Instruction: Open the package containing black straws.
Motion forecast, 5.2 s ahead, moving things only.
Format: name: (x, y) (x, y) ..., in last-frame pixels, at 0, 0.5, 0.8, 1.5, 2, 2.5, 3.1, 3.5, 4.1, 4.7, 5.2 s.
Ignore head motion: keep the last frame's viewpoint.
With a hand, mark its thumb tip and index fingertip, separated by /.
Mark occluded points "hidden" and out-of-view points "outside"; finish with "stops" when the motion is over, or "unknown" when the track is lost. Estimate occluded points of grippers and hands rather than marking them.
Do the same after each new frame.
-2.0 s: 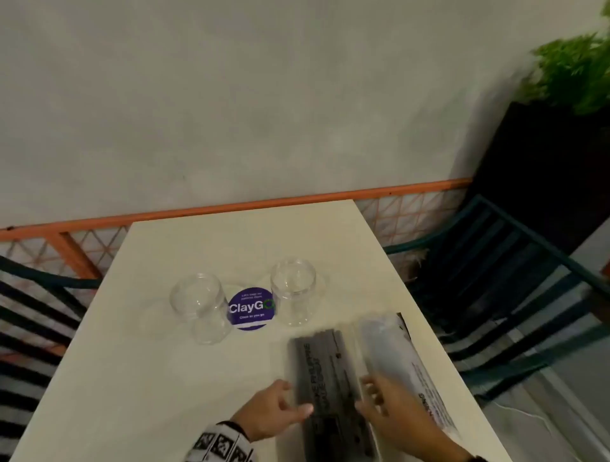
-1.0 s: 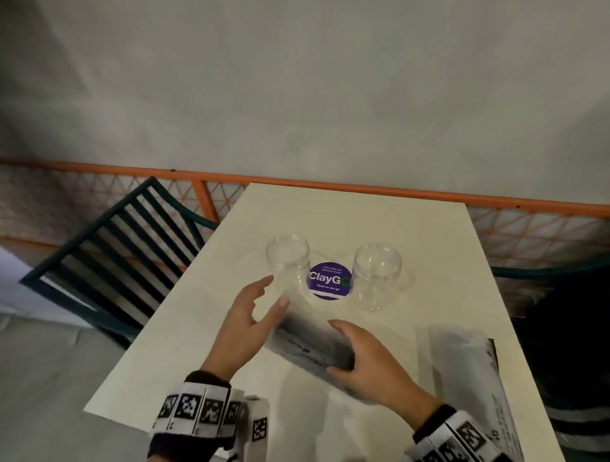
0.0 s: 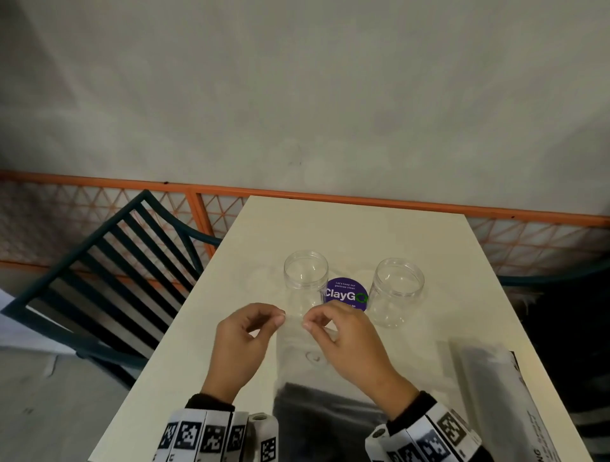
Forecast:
frosted plastic bag with printed logo: (326, 395) (319, 361) (313, 350) (323, 354) (317, 350) (322, 340) (313, 349) (319, 351) (320, 332) (326, 337) (333, 339)
bundle of black straws: (326, 424) (317, 391) (308, 378) (314, 379) (310, 381) (320, 369) (306, 380) (315, 390) (318, 345) (325, 361) (337, 347)
left hand: (279, 319)/(283, 318) (253, 287)/(257, 285) (232, 288)/(237, 286) (281, 304)/(284, 295) (292, 305)/(291, 297) (273, 321)/(272, 303) (277, 306)/(286, 304) (273, 308)/(288, 313) (279, 308)/(283, 300) (275, 314)/(287, 322) (280, 311)/(292, 318)
right hand: (303, 323)/(303, 323) (367, 307)/(364, 309) (409, 309)/(407, 311) (407, 322)/(407, 325) (370, 326)/(372, 314) (383, 309)/(365, 302) (361, 313)/(372, 309) (373, 310)/(364, 317) (378, 316)/(366, 305) (374, 321)/(361, 320) (394, 305)/(379, 309)

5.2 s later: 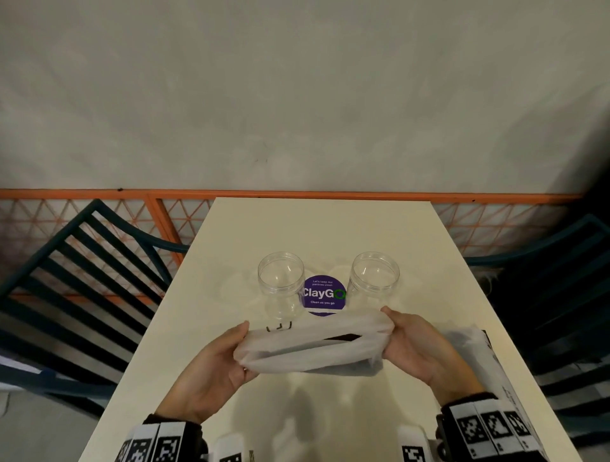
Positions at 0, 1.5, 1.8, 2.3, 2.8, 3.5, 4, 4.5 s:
frosted plastic bag with printed logo: (315, 345) (312, 356) (313, 349) (320, 358) (315, 368) (307, 370) (311, 369) (311, 361)
bundle of black straws: (319, 352) (309, 379) (315, 359) (319, 380) (315, 373) (305, 365) (311, 366) (311, 355)
left hand: (256, 323)/(270, 328) (260, 337)/(257, 335) (261, 356)/(250, 338) (259, 345)/(262, 343) (250, 357)/(229, 347) (259, 341)/(243, 335) (247, 356)/(265, 364) (257, 359)/(271, 330)
right hand: (373, 302)/(359, 307) (358, 348)/(361, 325) (370, 332)/(369, 338) (372, 338)/(372, 338) (380, 349)/(368, 348) (355, 373)/(364, 372) (366, 356)/(357, 341) (360, 351)/(348, 328)

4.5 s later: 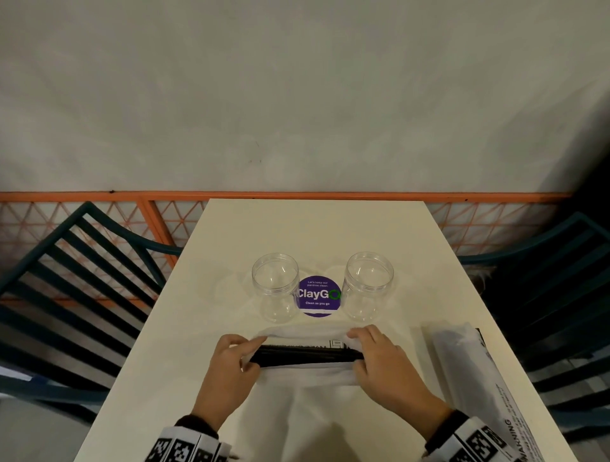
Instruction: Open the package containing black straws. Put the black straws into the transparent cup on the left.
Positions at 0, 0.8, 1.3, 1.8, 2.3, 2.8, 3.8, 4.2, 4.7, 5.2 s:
frosted plastic bag with printed logo: (306, 362) (312, 366) (307, 375) (311, 352) (316, 358) (311, 361) (300, 362) (293, 372) (290, 366) (295, 363)
bundle of black straws: (306, 356) (309, 364) (294, 352) (309, 356) (317, 358) (326, 351) (324, 334) (311, 344) (314, 340) (306, 329)
left hand: (251, 361)/(266, 332) (251, 348)/(269, 329) (273, 339)/(294, 320) (254, 340)/(260, 306) (260, 317)/(259, 329) (271, 334)/(262, 344) (273, 327)/(264, 342) (260, 338)/(270, 312) (256, 313)/(264, 310) (267, 346)/(256, 313)
right hand: (355, 351)/(342, 328) (372, 340)/(365, 357) (283, 352)/(274, 330) (317, 334)/(309, 327) (325, 335)/(320, 332) (324, 347)/(327, 334) (314, 350)/(319, 306) (312, 399)/(315, 322) (307, 387)/(315, 324) (327, 380)/(321, 329)

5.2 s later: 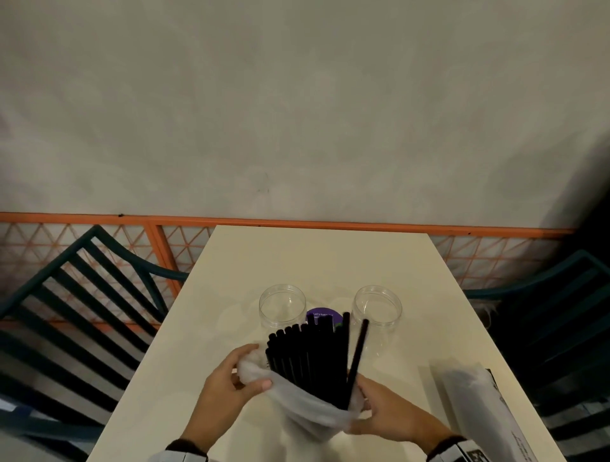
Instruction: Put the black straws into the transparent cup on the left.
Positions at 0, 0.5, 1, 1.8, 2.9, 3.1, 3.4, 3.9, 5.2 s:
frosted plastic bag with printed logo: (303, 405) (319, 393) (312, 398) (317, 396) (335, 386) (341, 392) (334, 392) (338, 329) (294, 264)
bundle of black straws: (315, 367) (323, 353) (306, 345) (320, 341) (330, 338) (344, 342) (334, 336) (305, 311) (290, 281)
left hand: (274, 385)/(264, 349) (303, 386)/(285, 377) (297, 374)/(278, 378) (323, 409)/(330, 384) (351, 334)/(324, 309) (359, 341)/(352, 315) (346, 340)/(351, 324) (274, 293)/(273, 266) unknown
right hand: (336, 424)/(329, 368) (349, 375)/(358, 366) (327, 398)/(335, 368) (322, 391)/(327, 362) (324, 389)/(328, 344) (327, 399)/(340, 350) (323, 407)/(333, 358) (337, 329)/(331, 287) (273, 313)/(257, 300)

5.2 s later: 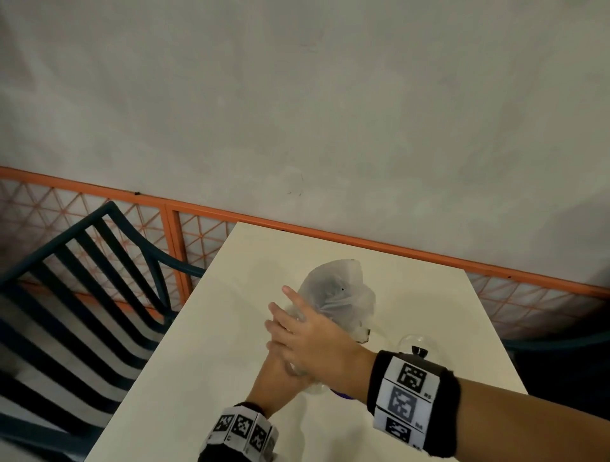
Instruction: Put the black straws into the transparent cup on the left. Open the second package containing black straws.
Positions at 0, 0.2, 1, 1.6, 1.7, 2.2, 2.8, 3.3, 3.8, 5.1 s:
frosted plastic bag with printed logo: (337, 300) (338, 300) (336, 331) outside outside outside outside outside outside outside
bundle of black straws: (324, 314) (318, 336) (327, 338) stops
right hand: (306, 357)/(287, 335) (310, 356)/(286, 335) (359, 408)/(355, 374) (389, 458)/(400, 454) outside/(362, 446) outside outside outside outside outside

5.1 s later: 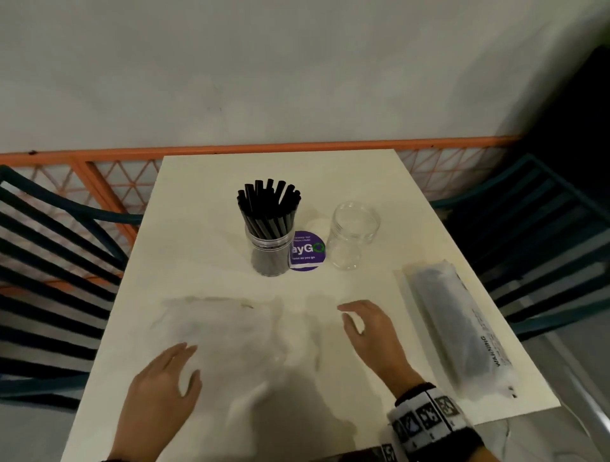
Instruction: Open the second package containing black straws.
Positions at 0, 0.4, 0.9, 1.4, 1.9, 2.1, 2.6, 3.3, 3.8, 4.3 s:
black-zippered package of black straws: (462, 329) (458, 320) (422, 311) (433, 324) (429, 328) (448, 325) (467, 321) (461, 314) (461, 310) (464, 310)
left hand: (198, 387)/(193, 372) (333, 331)/(332, 325) (351, 292)/(351, 292) (333, 287)/(341, 282) (300, 271)/(307, 264) (343, 256)/(332, 236) (460, 255)/(452, 260) (322, 261)/(325, 253) (339, 263)/(332, 264) (380, 274)/(360, 246)
right hand: (341, 318)/(335, 312) (436, 321)/(466, 312) (403, 335)/(391, 302) (398, 286)/(378, 275) (446, 268)/(444, 258) (454, 259)/(457, 251) (455, 256)/(459, 256) (484, 234)/(485, 235) (496, 238)/(488, 240) (446, 248)/(436, 247)

